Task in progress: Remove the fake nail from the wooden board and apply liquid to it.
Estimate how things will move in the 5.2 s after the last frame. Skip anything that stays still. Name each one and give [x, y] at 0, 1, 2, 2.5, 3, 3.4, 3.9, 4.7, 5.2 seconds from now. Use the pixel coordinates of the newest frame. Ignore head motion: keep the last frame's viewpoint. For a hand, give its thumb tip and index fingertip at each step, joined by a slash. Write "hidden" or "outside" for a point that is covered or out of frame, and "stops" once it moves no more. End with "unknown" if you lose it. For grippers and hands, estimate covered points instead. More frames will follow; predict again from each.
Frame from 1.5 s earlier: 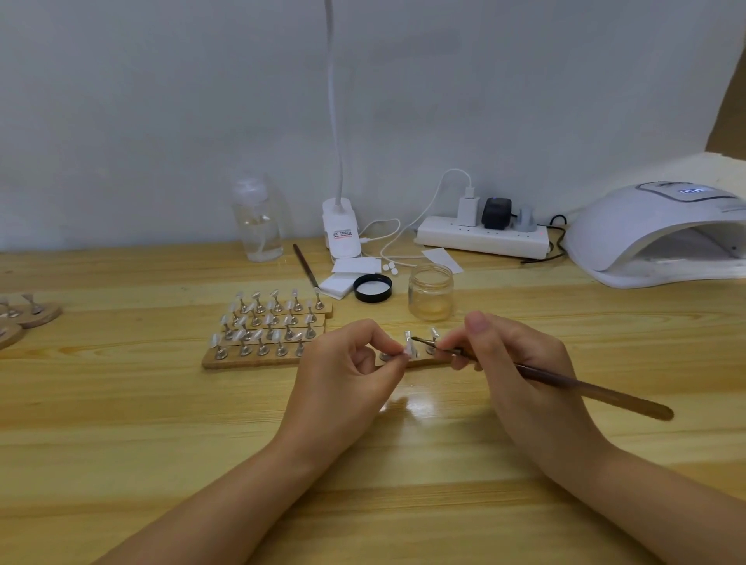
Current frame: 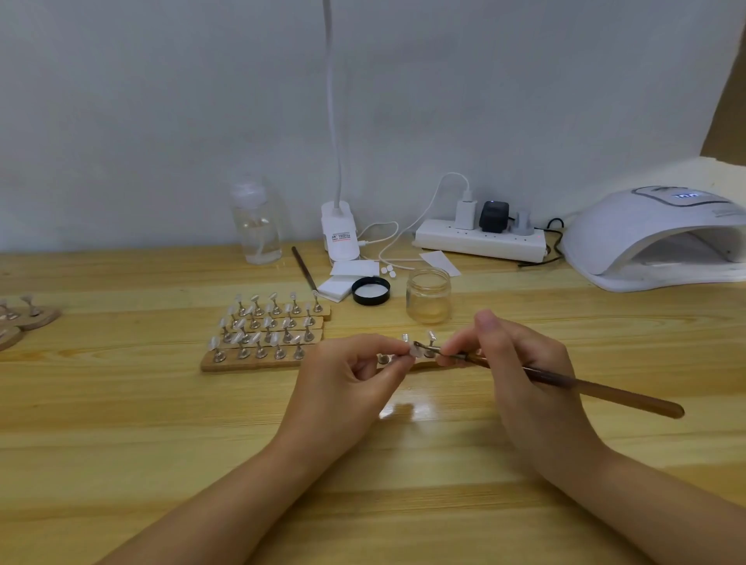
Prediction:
fake nail on metal stand: [413, 351] [415, 355] [415, 351] [414, 362] [410, 361] [409, 360] [410, 361] stops
left hand: [412, 355]/[421, 351] [408, 357]/[423, 342] [411, 355]/[427, 341] [416, 362]/[416, 369] [413, 357]/[400, 373] [413, 358]/[400, 374] [412, 362]/[402, 375] stops
right hand: [481, 314]/[440, 358] [483, 319]/[440, 370] [490, 317]/[444, 359] [482, 308]/[447, 359] [478, 326]/[443, 387] [484, 316]/[441, 362] [474, 318]/[437, 376] [464, 331]/[432, 380] [466, 328]/[432, 372]

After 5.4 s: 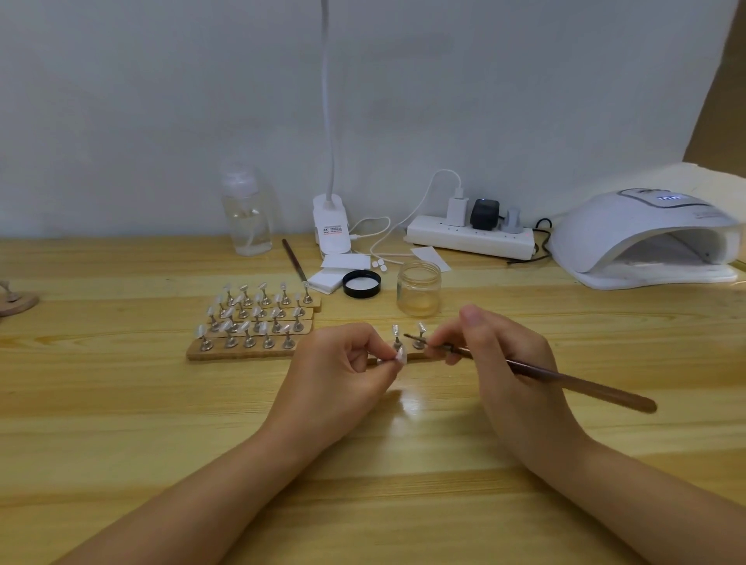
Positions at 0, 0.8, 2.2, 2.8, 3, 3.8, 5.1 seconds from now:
brown-handled nail brush: [532, 372] [532, 369] [540, 372] [533, 369] [538, 372] [484, 377] [505, 349]
fake nail on metal stand: [401, 355] [403, 350] [403, 346] [403, 346] [404, 347] [409, 344] [444, 333]
left hand: [404, 356]/[396, 371] [407, 353]/[415, 347] [405, 350]/[412, 337] [405, 350]/[418, 339] [404, 350]/[415, 339] [415, 354]/[424, 335] [389, 353]/[386, 286]
right hand: [464, 310]/[423, 352] [467, 309]/[424, 351] [472, 308]/[429, 349] [470, 310]/[424, 350] [470, 309]/[427, 354] [398, 362]/[413, 330] [436, 333]/[443, 318]

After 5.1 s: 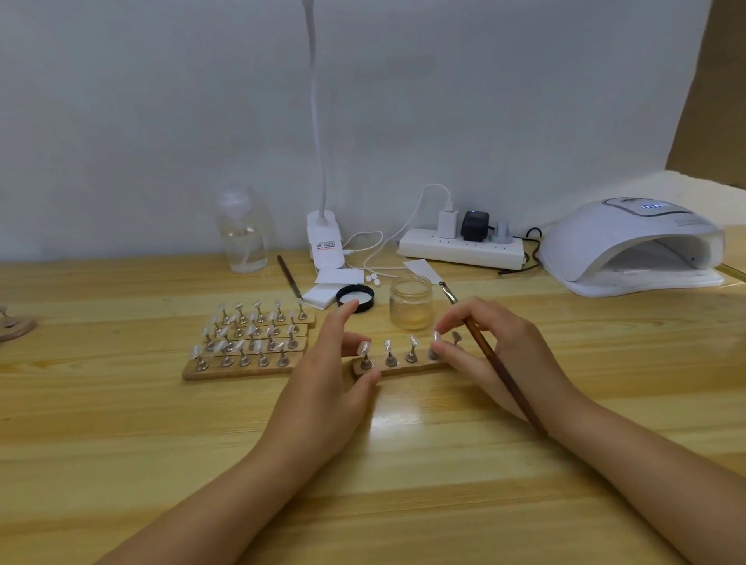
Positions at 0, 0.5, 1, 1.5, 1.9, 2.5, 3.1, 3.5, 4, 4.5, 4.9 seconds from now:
brown-handled nail brush: [494, 360] [508, 355] [510, 356] [503, 372] [486, 392] [527, 350] [448, 240] [454, 232] [494, 224] [537, 351] [530, 362]
fake nail on metal stand: [456, 341] [456, 341] [453, 345] [447, 349] [422, 357] [394, 349] [380, 337] [380, 336] [383, 338] [391, 347] [397, 354]
left hand: [382, 367]/[375, 302] [368, 366]/[365, 295] [367, 365]/[364, 296] [366, 364]/[357, 296] [416, 372]/[414, 330] [402, 359]/[409, 351] [385, 345]/[397, 342] [393, 345]/[392, 336] [388, 348]/[393, 336] [391, 359]/[405, 349] [394, 365]/[409, 355]
right hand: [427, 346]/[433, 332] [439, 350]/[449, 330] [445, 346]/[454, 336] [437, 355]/[446, 342] [411, 366]/[424, 347] [461, 286]/[429, 299] [402, 238]/[426, 261] [411, 227]/[440, 249] [458, 206]/[473, 238] [464, 292]/[447, 328] [474, 307]/[434, 356]

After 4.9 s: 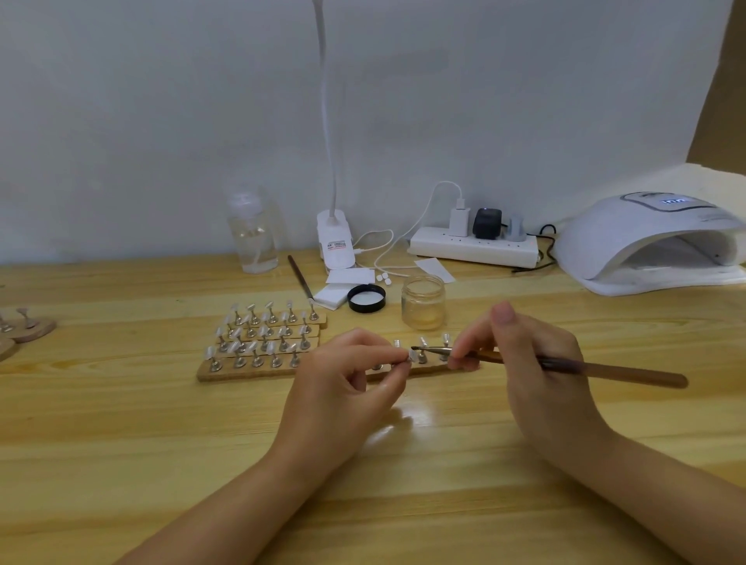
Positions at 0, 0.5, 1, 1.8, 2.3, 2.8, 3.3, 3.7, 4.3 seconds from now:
brown-handled nail brush: [550, 365] [563, 370] [563, 373] [543, 393] [537, 391] [531, 387] [532, 389] [540, 386] [546, 389]
left hand: [408, 367]/[424, 356] [406, 368]/[421, 358] [405, 367]/[420, 357] [403, 360]/[404, 358] [404, 363]/[403, 361] [407, 364]/[407, 363] [408, 363]/[403, 363] [410, 364]/[402, 365] [406, 365]/[397, 370]
right hand: [491, 308]/[449, 358] [497, 312]/[457, 366] [492, 316]/[453, 367] [483, 319]/[443, 354] [466, 332]/[438, 376] [471, 324]/[437, 361] [478, 327]/[435, 365] [480, 331]/[441, 382] [484, 328]/[438, 373]

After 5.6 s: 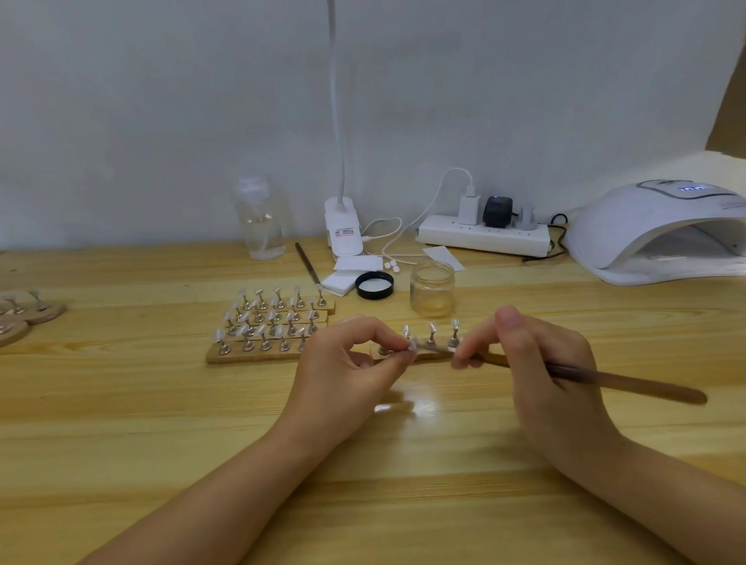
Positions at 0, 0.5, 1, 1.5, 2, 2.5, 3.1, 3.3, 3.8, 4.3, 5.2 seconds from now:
brown-handled nail brush: [562, 372] [566, 372] [560, 366] [548, 369] [554, 370] [563, 367] [512, 368] [512, 368] [525, 355] [540, 331] [532, 375]
fake nail on metal stand: [413, 346] [414, 343] [414, 342] [415, 344] [413, 341] [412, 339] [426, 346] [430, 346] [444, 331] [478, 330] hidden
left hand: [418, 353]/[414, 355] [414, 349]/[427, 341] [413, 350]/[427, 337] [417, 354]/[427, 339] [417, 352]/[427, 337] [415, 351]/[422, 334] [435, 363]/[446, 346] [441, 362]/[449, 344] [440, 357]/[442, 317] [408, 360]/[395, 280] [419, 353]/[426, 330]
right hand: [499, 309]/[454, 357] [499, 313]/[460, 370] [497, 310]/[455, 367] [490, 308]/[447, 351] [496, 308]/[452, 349] [512, 295]/[452, 343] [425, 357]/[441, 332] [427, 354]/[443, 331] [441, 338]/[456, 315] [471, 326]/[479, 314] [465, 314]/[431, 337]

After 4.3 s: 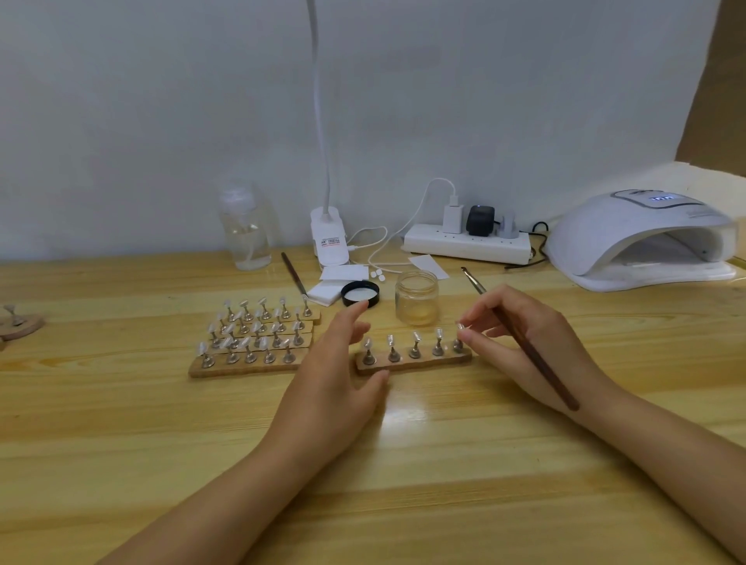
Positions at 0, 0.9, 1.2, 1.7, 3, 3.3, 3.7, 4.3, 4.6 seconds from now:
brown-handled nail brush: [520, 339] [509, 384] [516, 400] [530, 405] [537, 366] [537, 367] [559, 344] [588, 337] [579, 338]
left hand: [392, 369]/[379, 290] [403, 362]/[409, 339] [403, 363]/[409, 340] [396, 364]/[403, 356] [386, 364]/[393, 351] stops
right hand: [454, 335]/[461, 323] [444, 325]/[413, 347] [440, 339]/[420, 360] [446, 333]/[422, 381] [483, 305]/[447, 345] [484, 306]/[449, 348] [519, 290]/[474, 333] [539, 285]/[492, 336] [535, 285]/[493, 338]

